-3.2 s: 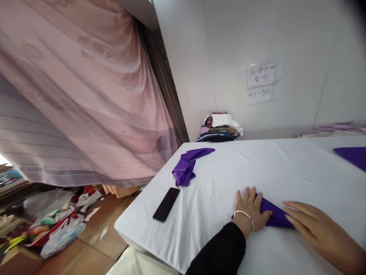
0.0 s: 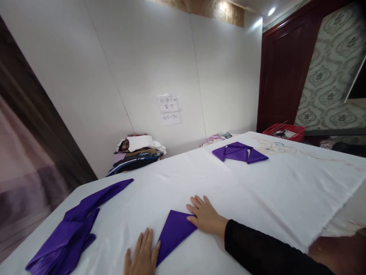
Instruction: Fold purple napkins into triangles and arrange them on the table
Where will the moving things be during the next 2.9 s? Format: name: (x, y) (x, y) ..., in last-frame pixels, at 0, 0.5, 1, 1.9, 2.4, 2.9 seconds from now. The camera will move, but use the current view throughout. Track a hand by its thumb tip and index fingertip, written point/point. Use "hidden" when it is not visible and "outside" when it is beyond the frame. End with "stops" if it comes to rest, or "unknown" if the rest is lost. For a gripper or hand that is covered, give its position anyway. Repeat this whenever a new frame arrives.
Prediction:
left hand: (147, 258)/(158, 240) (175, 226)/(173, 213) unknown
right hand: (188, 218)/(187, 206) (188, 218)/(187, 205) (188, 218)/(187, 206) (166, 228)/(164, 209) (176, 237)/(172, 213) unknown

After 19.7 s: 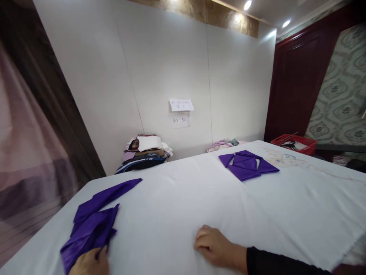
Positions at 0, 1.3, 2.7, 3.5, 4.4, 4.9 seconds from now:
loose purple napkin: (90, 235) (204, 231) (179, 233) (179, 227) (193, 236) (196, 246)
left hand: (110, 245)/(107, 249) (187, 226)/(184, 222) (160, 231)/(152, 229) (180, 235)/(178, 225) (170, 237)/(170, 235) (193, 243)/(196, 239)
right hand: (202, 249)/(195, 253) (206, 217)/(199, 207) (203, 219)/(199, 217) outside/(182, 249) (206, 224)/(207, 224) (205, 240)/(196, 222)

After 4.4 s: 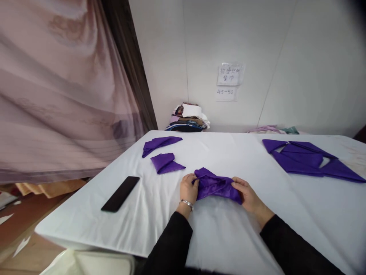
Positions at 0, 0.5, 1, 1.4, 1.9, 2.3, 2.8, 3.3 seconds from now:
loose purple napkin: (217, 187) (219, 193) (228, 181) (243, 188) (221, 163) (211, 194) (219, 196) (218, 197)
left hand: (199, 180)/(199, 179) (217, 190)/(219, 190) (216, 193)/(204, 174) (218, 196)/(216, 183) (181, 157)/(183, 154) (166, 203)/(172, 204) (182, 181)/(181, 177) (179, 179)/(180, 181)
right hand: (232, 184)/(232, 184) (228, 193)/(223, 178) (242, 166)/(243, 167) (267, 172)/(270, 174) (291, 163)/(293, 168) (275, 199)/(275, 201) (255, 173)/(250, 171) (250, 166)/(248, 167)

